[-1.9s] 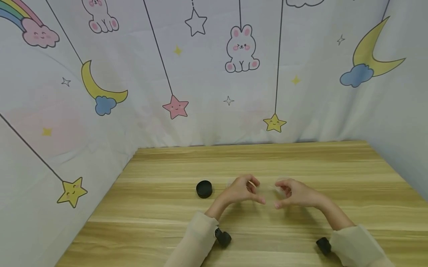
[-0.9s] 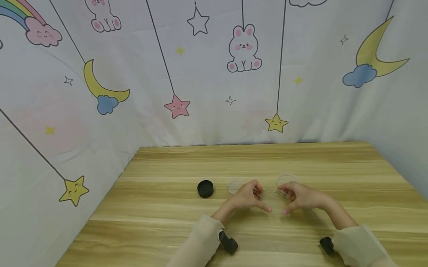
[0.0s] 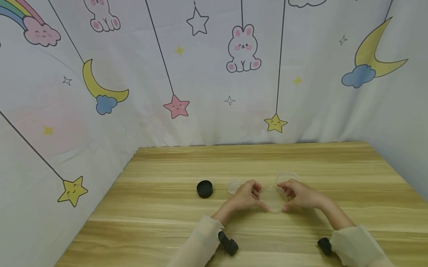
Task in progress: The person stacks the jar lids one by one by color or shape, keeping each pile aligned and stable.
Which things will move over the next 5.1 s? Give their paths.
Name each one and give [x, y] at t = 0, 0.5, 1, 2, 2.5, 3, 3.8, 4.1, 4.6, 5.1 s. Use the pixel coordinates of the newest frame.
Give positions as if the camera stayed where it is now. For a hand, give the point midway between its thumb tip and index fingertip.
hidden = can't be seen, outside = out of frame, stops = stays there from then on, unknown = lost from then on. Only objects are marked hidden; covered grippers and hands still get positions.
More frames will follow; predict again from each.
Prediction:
medium clear lid: [287, 179] [287, 179] [287, 179] [287, 179] [287, 179] [287, 179] [288, 177] [288, 177] [285, 168] [284, 165]
left hand: [260, 197] [260, 197] [260, 196] [266, 178] [272, 169] [267, 169] [272, 176] [273, 176] [273, 167] [271, 165]
right hand: [275, 196] [275, 196] [276, 195] [277, 181] [292, 173] [293, 177] [289, 178] [289, 177] [288, 169] [286, 165]

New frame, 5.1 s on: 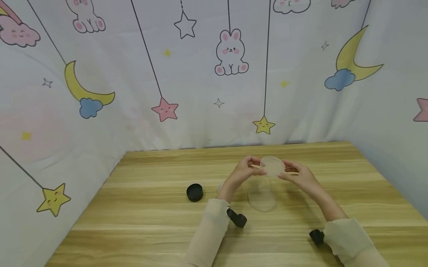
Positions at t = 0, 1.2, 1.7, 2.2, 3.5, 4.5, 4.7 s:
medium clear lid: [272, 166] [265, 185] [263, 193] [263, 195] [262, 198] stops
left hand: [260, 166] [253, 183] [251, 191] [253, 195] [250, 196] [227, 177] [224, 180]
right hand: [275, 166] [266, 183] [264, 189] [265, 193] [264, 195] [235, 176] [228, 177]

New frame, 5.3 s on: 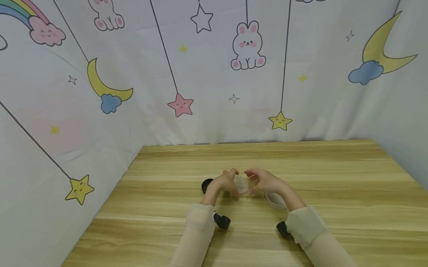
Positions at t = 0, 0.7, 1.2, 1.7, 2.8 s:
small clear lid: [241, 184] [242, 183] [246, 177] [266, 175] [279, 194]
left hand: [236, 184] [236, 184] [241, 176] [259, 175] [272, 193]
right hand: [242, 180] [241, 182] [245, 174] [263, 173] [276, 192]

